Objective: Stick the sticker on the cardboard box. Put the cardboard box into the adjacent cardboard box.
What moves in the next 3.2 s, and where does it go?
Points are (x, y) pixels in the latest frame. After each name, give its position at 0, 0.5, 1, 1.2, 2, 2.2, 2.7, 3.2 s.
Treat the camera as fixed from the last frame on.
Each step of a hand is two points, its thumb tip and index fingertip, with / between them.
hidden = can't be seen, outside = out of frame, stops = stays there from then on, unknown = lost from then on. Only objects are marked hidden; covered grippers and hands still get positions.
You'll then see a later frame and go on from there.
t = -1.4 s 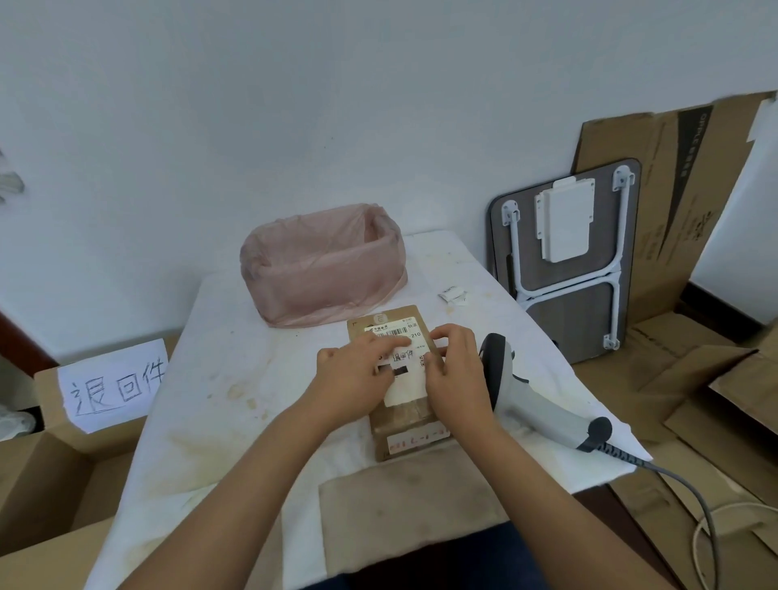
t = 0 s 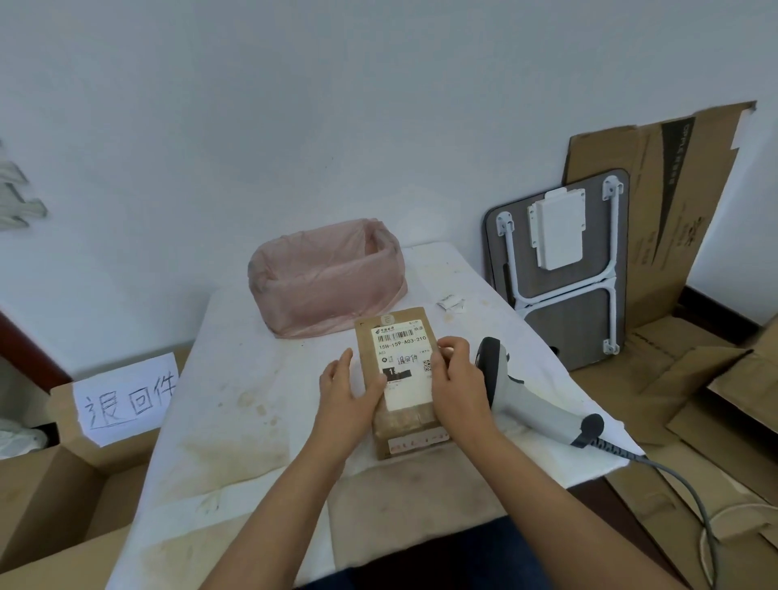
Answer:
small cardboard box with white shipping label: (404, 380) (392, 387) (330, 428) (312, 471) (204, 413) (92, 409) (120, 468) (181, 475)
left hand: (385, 373)/(353, 345) (389, 407)/(341, 345) (326, 464)/(243, 368) (307, 509)/(206, 393) (193, 440)/(143, 390) (87, 436)/(37, 420) (107, 467)/(80, 477) (179, 479)/(177, 469)
right hand: (435, 350)/(437, 343) (391, 384)/(428, 346) (372, 397)/(387, 356) (313, 426)/(386, 372) (282, 353)/(284, 354) (209, 365)/(213, 359) (147, 382)/(139, 374) (157, 380)/(150, 371)

